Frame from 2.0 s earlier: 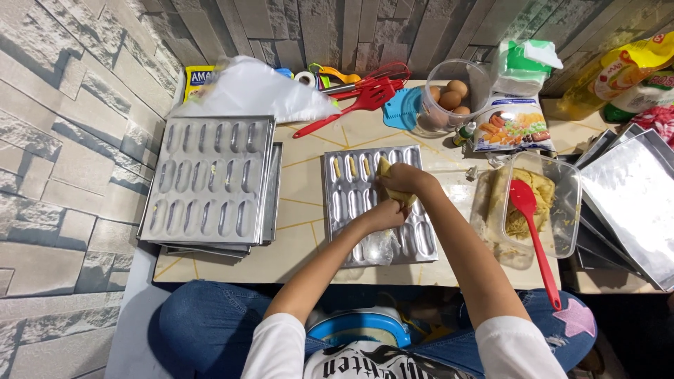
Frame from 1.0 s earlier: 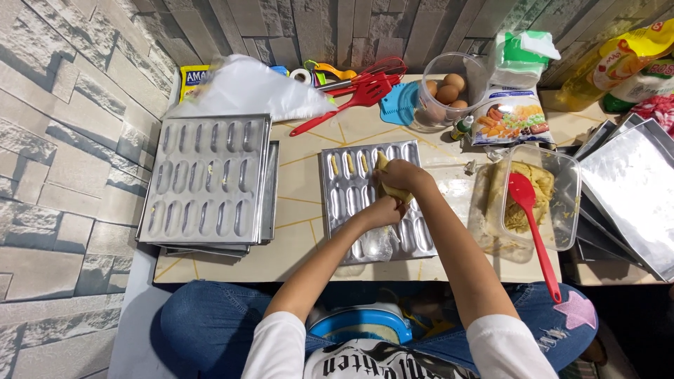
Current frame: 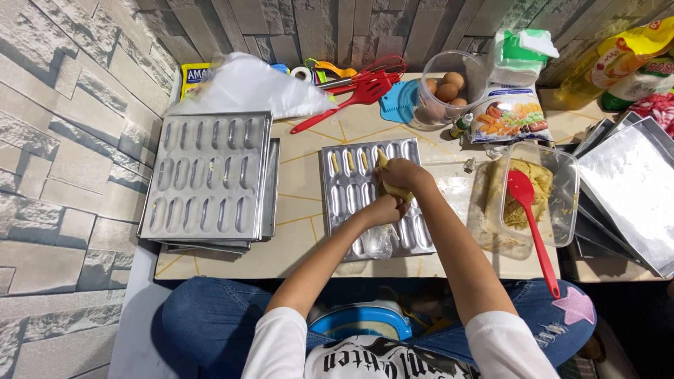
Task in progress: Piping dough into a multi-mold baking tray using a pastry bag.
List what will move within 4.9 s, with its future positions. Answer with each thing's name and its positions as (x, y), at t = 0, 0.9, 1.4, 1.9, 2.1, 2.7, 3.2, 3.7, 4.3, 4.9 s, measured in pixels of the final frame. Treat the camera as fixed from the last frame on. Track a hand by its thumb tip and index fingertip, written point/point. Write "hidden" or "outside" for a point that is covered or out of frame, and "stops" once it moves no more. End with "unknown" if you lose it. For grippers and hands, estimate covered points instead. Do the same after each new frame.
pastry bag filled with yellow dough: (394, 187) (396, 186) (392, 184) (389, 184) (396, 177) (404, 184) (401, 185) (389, 179) (386, 171) (387, 171)
left hand: (407, 208)/(396, 220) (396, 207)/(404, 204) (405, 219)/(397, 223) (395, 178)/(389, 169) (393, 157)/(388, 151) (408, 159)/(405, 159) (408, 168)/(399, 172) (398, 163)/(397, 171) (391, 158)/(397, 167) (391, 153)/(398, 164)
right hand: (379, 170)/(391, 176) (382, 177)/(394, 172) (380, 195)/(384, 183) (383, 208)/(395, 172) (396, 202)/(411, 174) (408, 206)/(401, 216) (398, 196)/(401, 218) (388, 198)/(403, 209) (383, 185)/(396, 199) (384, 184)/(398, 197)

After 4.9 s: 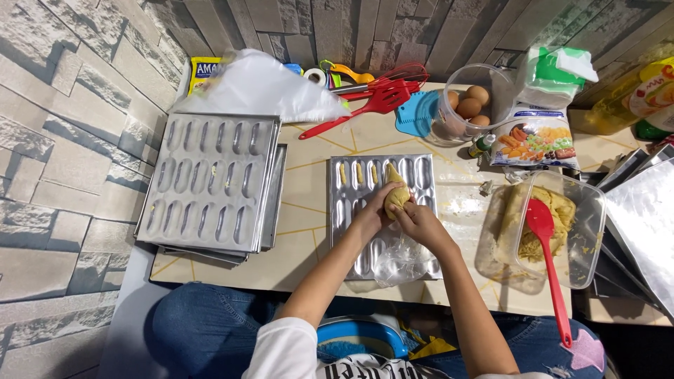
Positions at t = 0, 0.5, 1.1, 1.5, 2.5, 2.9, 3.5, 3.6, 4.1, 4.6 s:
pastry bag filled with yellow dough: (397, 197) (399, 197) (401, 194) (401, 196) (406, 228) (400, 224) (405, 207) stops
left hand: (403, 179)/(409, 190) (403, 180)/(408, 192) (406, 173)/(412, 186) (404, 176)/(410, 190) (416, 247)/(414, 235) (399, 250)/(390, 260) (405, 230)/(392, 237) (408, 232)/(394, 239) stops
right hand: (392, 212)/(407, 227) (394, 208)/(408, 228) (396, 205)/(409, 226) (397, 210)/(409, 230) (402, 200)/(395, 198) (391, 193)/(393, 194) (391, 193)/(394, 196) (391, 195)/(393, 197) (391, 189)/(395, 193) (385, 191)/(393, 197)

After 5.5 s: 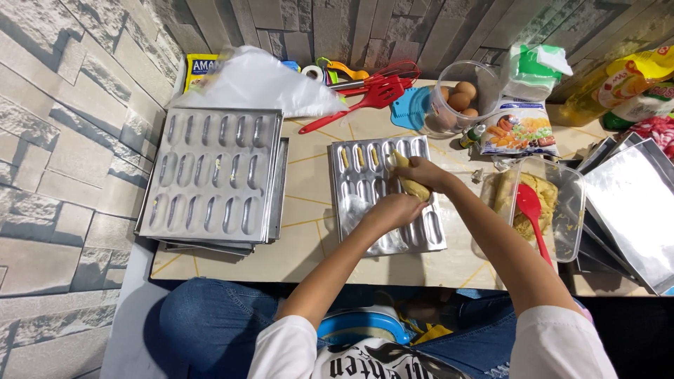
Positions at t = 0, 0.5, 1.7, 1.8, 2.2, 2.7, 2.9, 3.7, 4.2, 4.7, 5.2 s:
left hand: (426, 207)/(411, 216) (423, 191)/(412, 199) (422, 198)/(410, 206) (422, 199)/(408, 208) (421, 200)/(405, 210) (419, 200)/(402, 210) (419, 201)/(401, 211) (420, 204)/(400, 214) (419, 207)/(401, 217) stops
right hand: (389, 174)/(400, 174) (390, 160)/(404, 162) (386, 174)/(403, 173) stops

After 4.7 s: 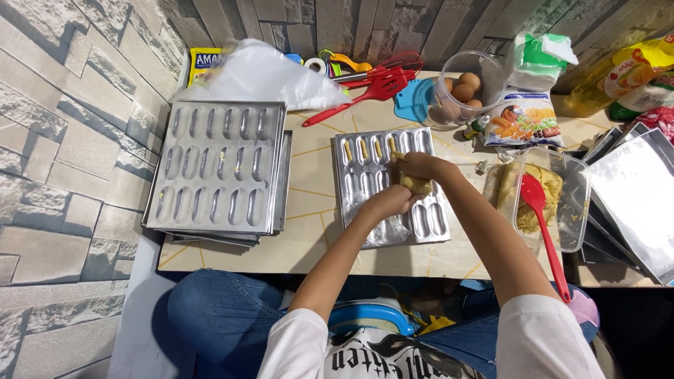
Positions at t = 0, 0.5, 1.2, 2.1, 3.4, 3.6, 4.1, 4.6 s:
left hand: (421, 201)/(402, 210) (420, 203)/(403, 211) (422, 203)/(404, 213) (414, 205)/(401, 206) (406, 215)/(396, 211) (407, 213)/(398, 209) (409, 217)/(399, 214) (407, 220)/(400, 218)

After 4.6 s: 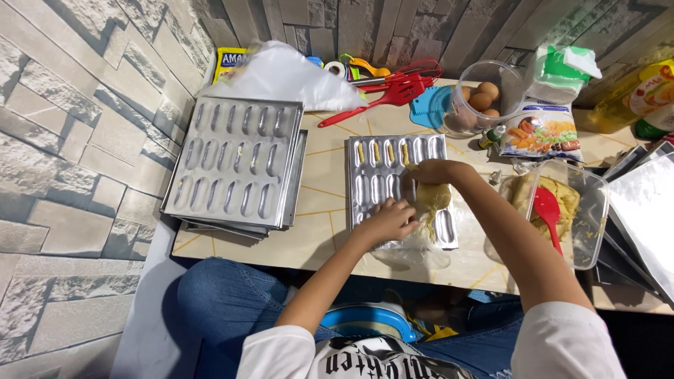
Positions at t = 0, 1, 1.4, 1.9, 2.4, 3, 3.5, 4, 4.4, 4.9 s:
pastry bag filled with yellow dough: (433, 195) (419, 179) (415, 186) (429, 189) (460, 252) (476, 267) (482, 259) (465, 252) (458, 229) (461, 231)
metal multi-mold tray with piped dough: (401, 192) (401, 192) (401, 192) (401, 192) (401, 192) (396, 211) (406, 218) (410, 214) stops
left hand: (414, 225)/(407, 223) (370, 206)/(366, 184) (371, 207)/(365, 186) (372, 208)/(366, 187) (375, 211)/(375, 189) (367, 230)/(369, 206) (385, 241)/(379, 214) (445, 277)/(456, 268) (437, 242)/(435, 254) (443, 260)/(431, 277)
right hand: (406, 177)/(421, 179) (398, 160)/(406, 164) (391, 170)/(399, 174) (404, 171)/(414, 175) (460, 221)/(454, 226) (464, 235)/(462, 239) (470, 227)/(475, 234) (472, 209)/(459, 211) (482, 236)/(455, 203) (446, 232)/(439, 225)

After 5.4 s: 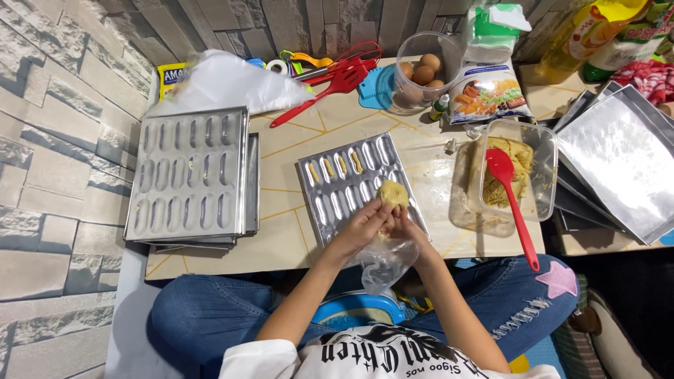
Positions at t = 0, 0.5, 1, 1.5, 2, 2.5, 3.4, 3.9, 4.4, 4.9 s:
pastry bag filled with yellow dough: (394, 197) (404, 203) (410, 187) (415, 184) (418, 171) (428, 172) (418, 182) (393, 175) (386, 166) (383, 166)
left hand: (388, 204)/(396, 215) (402, 212)/(406, 237) (400, 214)/(400, 238) (409, 211)/(408, 235) (401, 214)/(402, 235) (397, 227)/(396, 249) (418, 226)/(409, 234) (402, 212)/(393, 220) (397, 202)/(388, 209) (398, 200)/(384, 209)
right hand: (411, 201)/(389, 206) (410, 207)/(389, 213) (413, 196)/(402, 204) (421, 190)/(413, 200) (422, 177)/(413, 185) (430, 174)/(416, 172) (396, 190)/(409, 174) (381, 193)/(402, 177) (369, 181)/(398, 167) (369, 179)/(397, 167)

